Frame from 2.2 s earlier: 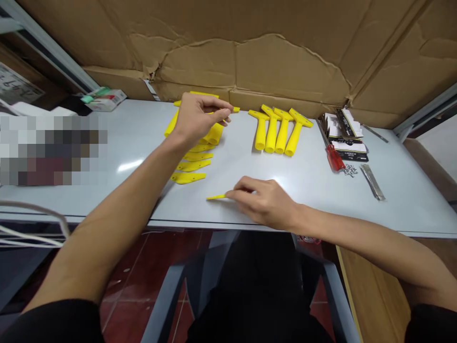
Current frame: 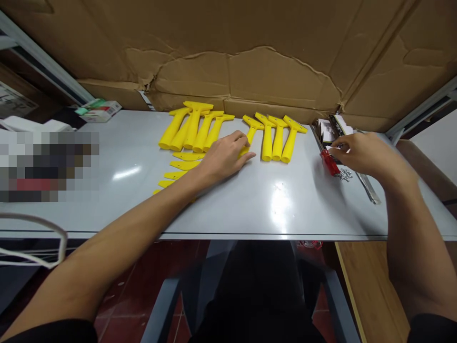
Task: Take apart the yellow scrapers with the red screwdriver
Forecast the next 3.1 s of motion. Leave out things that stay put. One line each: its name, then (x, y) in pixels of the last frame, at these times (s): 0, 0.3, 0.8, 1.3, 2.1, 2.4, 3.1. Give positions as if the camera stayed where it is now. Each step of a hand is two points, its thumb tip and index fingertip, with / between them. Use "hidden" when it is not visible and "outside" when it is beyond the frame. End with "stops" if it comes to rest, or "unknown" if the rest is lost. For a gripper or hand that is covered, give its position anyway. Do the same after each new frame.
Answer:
red screwdriver: (326, 157) (326, 157) (342, 131) (350, 135) (366, 142) (352, 146) (346, 147)
yellow scraper: (250, 134) (243, 136) (250, 122) (263, 180) (262, 178) (265, 179) (267, 180)
left hand: (252, 153)/(249, 149) (241, 146)/(240, 133) (231, 127)/(242, 120) (252, 180)/(269, 174) (263, 180)/(276, 168) (262, 178)/(271, 178) (260, 178)/(268, 180)
right hand: (336, 154)/(335, 153) (328, 142)/(332, 143) (339, 137)/(342, 129) unknown

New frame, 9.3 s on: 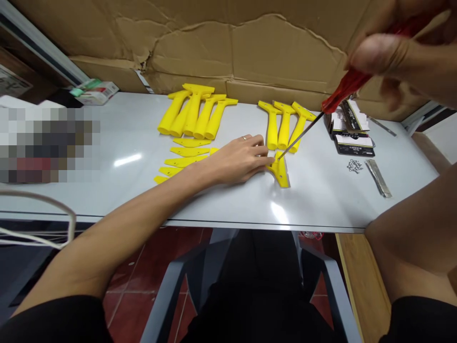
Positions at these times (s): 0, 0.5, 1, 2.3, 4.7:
red screwdriver: hidden hidden (325, 93) (378, 109) hidden

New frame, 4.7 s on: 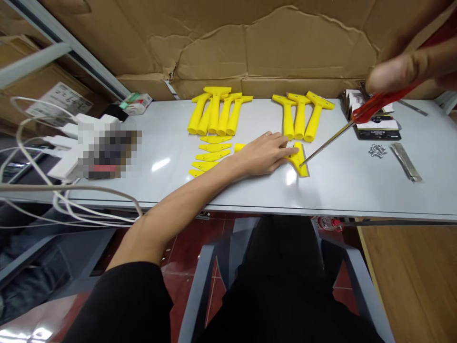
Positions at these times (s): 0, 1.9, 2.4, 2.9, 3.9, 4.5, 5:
red screwdriver: hidden hidden hidden hidden (340, 134) (358, 134) (358, 134)
yellow scraper: (291, 156) (294, 156) (295, 156) (290, 156) (270, 136) (234, 113) (232, 115)
left hand: (288, 159)/(297, 153) (286, 158)/(297, 152) (287, 159)/(297, 152) (288, 159)/(295, 153) (275, 145)/(286, 128) (268, 127)/(267, 140) (268, 127)/(266, 138)

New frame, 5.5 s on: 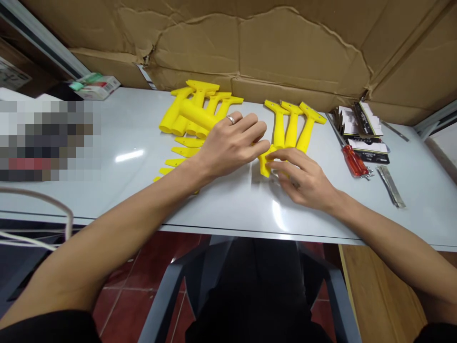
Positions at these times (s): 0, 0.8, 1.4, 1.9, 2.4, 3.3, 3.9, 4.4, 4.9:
yellow scraper: (208, 122) (214, 109) (217, 104) (215, 108) stops
yellow scraper cover plate: hidden hidden (287, 163) (291, 179) (298, 180) (259, 104) (178, 145) (183, 148) (185, 157)
right hand: (285, 175)/(267, 167) (273, 178)/(257, 172) (275, 179)/(273, 182) (305, 142)/(304, 142) (304, 146)/(302, 157) (290, 174)/(288, 174) (296, 187)/(297, 194) (303, 182)/(297, 179) (397, 171)/(390, 169)

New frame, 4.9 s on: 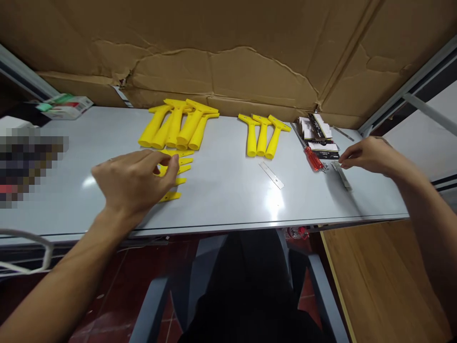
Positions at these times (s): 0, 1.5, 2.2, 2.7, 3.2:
red screwdriver: (309, 153) (309, 153) (309, 153) (316, 129) (354, 118)
yellow scraper: (251, 135) (251, 135) (252, 130) (233, 131) (245, 158)
metal scraper blade: (271, 175) (343, 172) hidden hidden hidden
left hand: (175, 162)/(167, 168) (249, 149)/(250, 152) (259, 154)/(258, 144) (226, 145)/(236, 130) (227, 158)/(233, 156)
right hand: (343, 164)/(340, 163) (350, 179)/(352, 172) (318, 156)/(323, 149) (319, 132)/(321, 123) (407, 99)/(392, 99)

